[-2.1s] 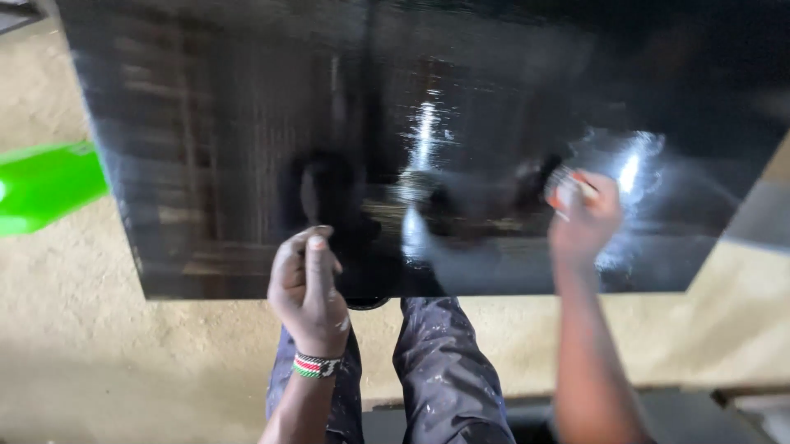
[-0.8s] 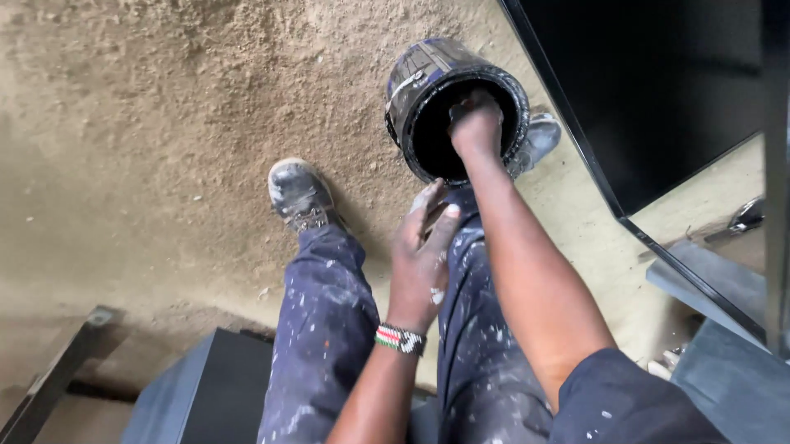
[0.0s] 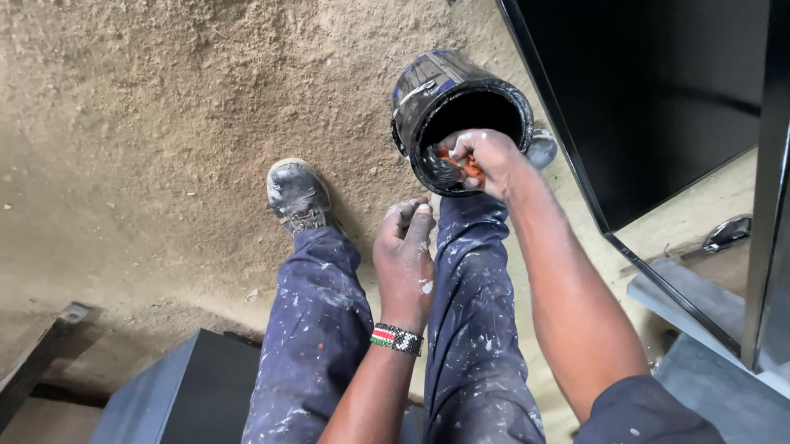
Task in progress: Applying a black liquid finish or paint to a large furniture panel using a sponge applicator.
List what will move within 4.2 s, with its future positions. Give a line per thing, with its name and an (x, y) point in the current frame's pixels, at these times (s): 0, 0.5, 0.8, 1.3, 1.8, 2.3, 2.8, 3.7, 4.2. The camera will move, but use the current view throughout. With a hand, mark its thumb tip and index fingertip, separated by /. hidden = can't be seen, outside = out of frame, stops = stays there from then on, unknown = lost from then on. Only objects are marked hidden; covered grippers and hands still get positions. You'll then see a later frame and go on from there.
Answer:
orange sponge applicator soaked in black paint: (449, 164) (452, 160) (459, 167) (450, 178) (463, 161) (508, 233) outside outside outside
left hand: (423, 202)/(423, 197) (418, 203)/(420, 198) (417, 202)/(420, 198) (416, 200)/(420, 197) (414, 199)/(418, 196) (383, 216)/(382, 206) outside unknown
right hand: (457, 154)/(450, 145) (456, 146)/(456, 151) (445, 148)/(445, 153) (439, 163)/(440, 164) (450, 145)/(452, 148) (521, 219)/(494, 203) outside outside outside

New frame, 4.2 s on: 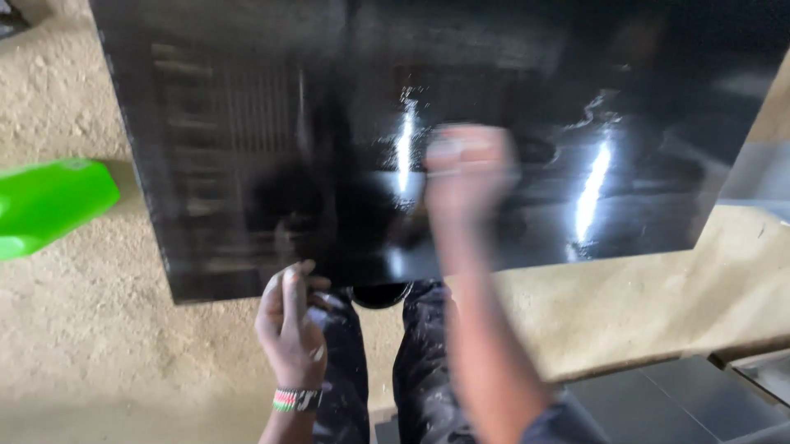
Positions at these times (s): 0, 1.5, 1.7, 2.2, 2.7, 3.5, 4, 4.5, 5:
orange sponge applicator soaked in black paint: (442, 148) (525, 191) (384, 187) (524, 211) (322, 216) (369, 236) (350, 255) (403, 315) (391, 305)
left hand: (289, 273)/(312, 267) (313, 267)/(349, 284) (307, 275)/(345, 288) (296, 280)/(339, 298) (286, 285)/(332, 292) (277, 284)/(331, 295) (267, 293)/(322, 299) (268, 301)/(318, 306) (365, 340)/(381, 348)
right hand: (457, 148)/(458, 133) (526, 187)/(524, 184) (368, 188)/(377, 180) (515, 205)/(527, 204) (319, 217)/(319, 213) (355, 240)/(377, 229) (347, 247)/(352, 242) (404, 298)/(402, 294) (390, 312)/(387, 296)

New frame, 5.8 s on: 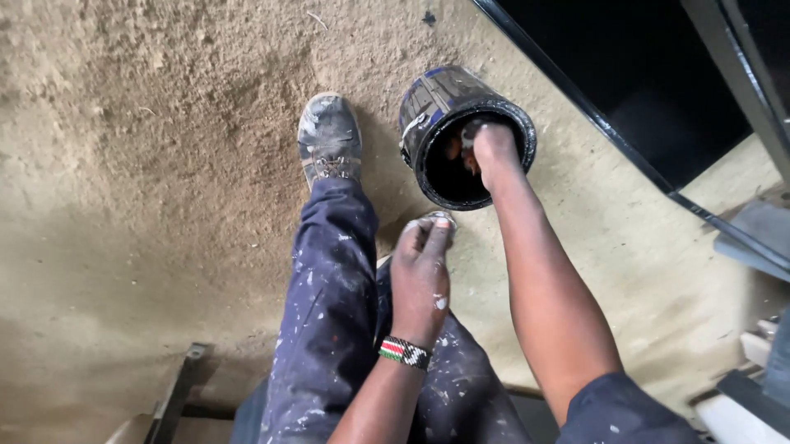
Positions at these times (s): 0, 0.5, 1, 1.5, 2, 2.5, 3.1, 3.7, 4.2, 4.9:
orange sponge applicator soaked in black paint: (464, 148) (457, 169) (461, 181) (458, 176) (468, 181) (458, 179) (457, 176) (572, 297) outside outside
left hand: (447, 217)/(451, 229) (418, 205)/(428, 217) (410, 203)/(424, 216) (413, 205)/(427, 218) (413, 203)/(426, 217) (412, 200)/(424, 213) (411, 194)/(423, 209) (470, 218)/(471, 213) (626, 274)/(646, 256) (730, 253)/(729, 242)
right hand: (473, 137)/(459, 140) (457, 162)/(458, 152) (455, 168)/(455, 168) (453, 158)/(462, 159) (452, 168)/(454, 171) (450, 164)/(459, 163) (449, 162)/(456, 168) (579, 252)/(559, 237) outside outside

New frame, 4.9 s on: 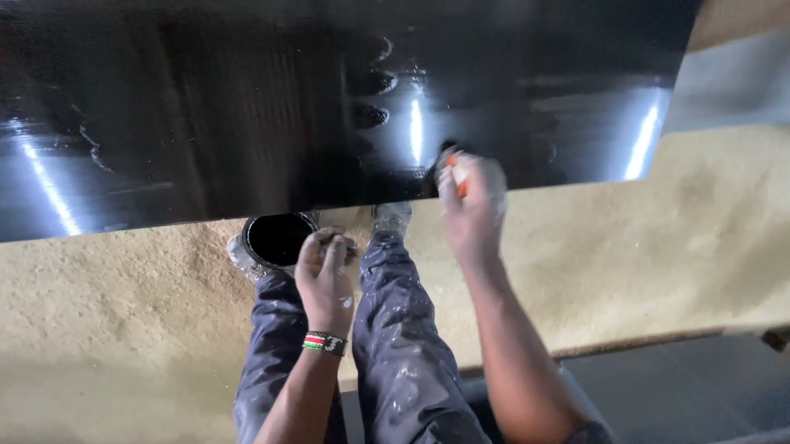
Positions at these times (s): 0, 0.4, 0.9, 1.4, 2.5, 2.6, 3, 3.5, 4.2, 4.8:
orange sponge applicator soaked in black paint: (453, 169) (361, 193) (655, 178) (451, 181) (653, 160) (609, 160) (340, 171) (472, 149) (622, 131) (287, 175)
left hand: (339, 239)/(340, 232) (320, 239)/(319, 243) (380, 216)/(380, 220) (320, 226)/(320, 227) (401, 215)/(405, 220) (377, 217)/(375, 219) (276, 254)/(283, 250) (322, 250)/(334, 239) (425, 214)/(431, 214) (236, 308)/(256, 296)
right hand: (446, 169)/(452, 161) (352, 195)/(353, 190) (660, 173)/(657, 169) (448, 188)/(449, 176) (658, 153)/(664, 150) (617, 153)/(622, 147) (335, 172)/(334, 162) (469, 148)/(474, 144) (626, 124)/(642, 138) (283, 165)/(290, 163)

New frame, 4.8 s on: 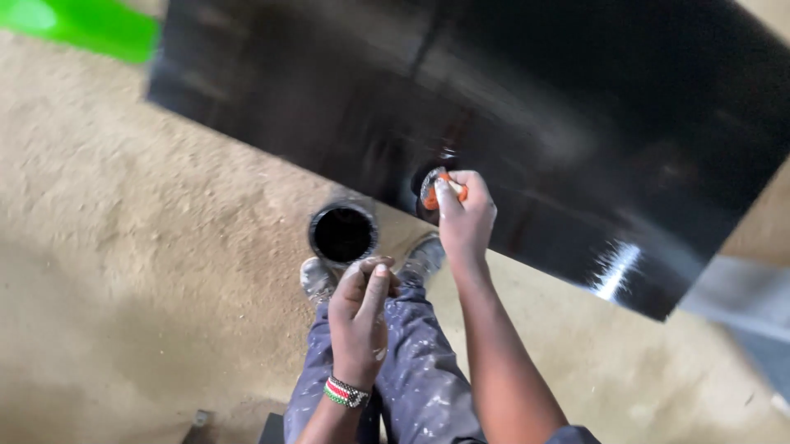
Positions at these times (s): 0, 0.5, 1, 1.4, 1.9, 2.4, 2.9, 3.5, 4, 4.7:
orange sponge applicator soaked in black paint: (439, 190) (343, 270) (374, 236) (346, 184) (148, 105) (320, 235) (390, 212) (510, 299) (540, 296) (501, 280)
open can of black paint: (343, 228) (343, 228) (343, 228) (343, 228) (343, 228) (343, 228) (339, 225) (475, 291) (509, 291) (499, 286)
left hand: (381, 269)/(395, 268) (218, 315)/(240, 307) (249, 314)/(278, 298) (260, 289)/(294, 274) (200, 289)/(235, 272) (288, 288)/(305, 286) (319, 228)/(321, 227) (468, 287)/(449, 279) (508, 295)/(486, 284) (505, 328)/(487, 316)
right hand: (445, 182)/(445, 183) (345, 262)/(346, 255) (372, 239)/(382, 226) (344, 182)/(350, 174) (146, 103)/(139, 93) (316, 239)/(321, 224) (379, 213)/(388, 212) (506, 297)/(509, 301) (533, 294)/(537, 297) (498, 284)/(499, 276)

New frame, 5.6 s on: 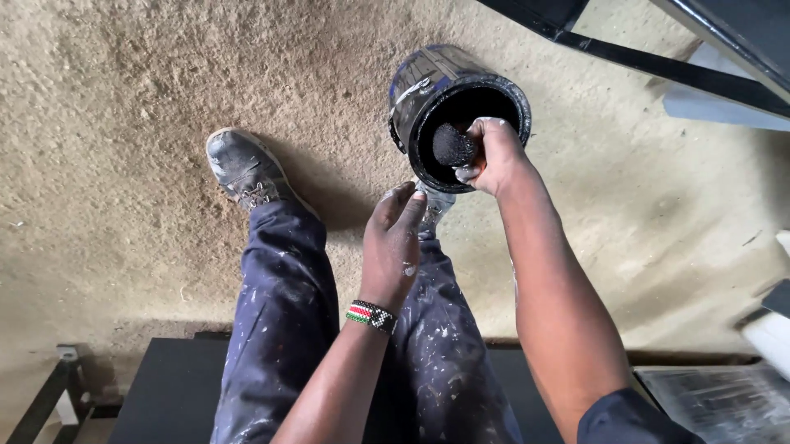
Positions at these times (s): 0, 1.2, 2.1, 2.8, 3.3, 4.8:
orange sponge applicator soaked in black paint: (457, 146) (453, 134) (457, 156) (462, 160) (455, 145) (466, 150)
left hand: (422, 187)/(409, 182) (428, 184)/(414, 174) (415, 187)/(408, 178) (409, 187)/(405, 179) (407, 182)/(399, 174) (384, 162)/(403, 165)
right hand: (465, 129)/(468, 136) (461, 115)/(459, 123) (456, 144)/(454, 138) (465, 142)/(470, 152) (462, 140)/(463, 140) (476, 133)/(475, 139)

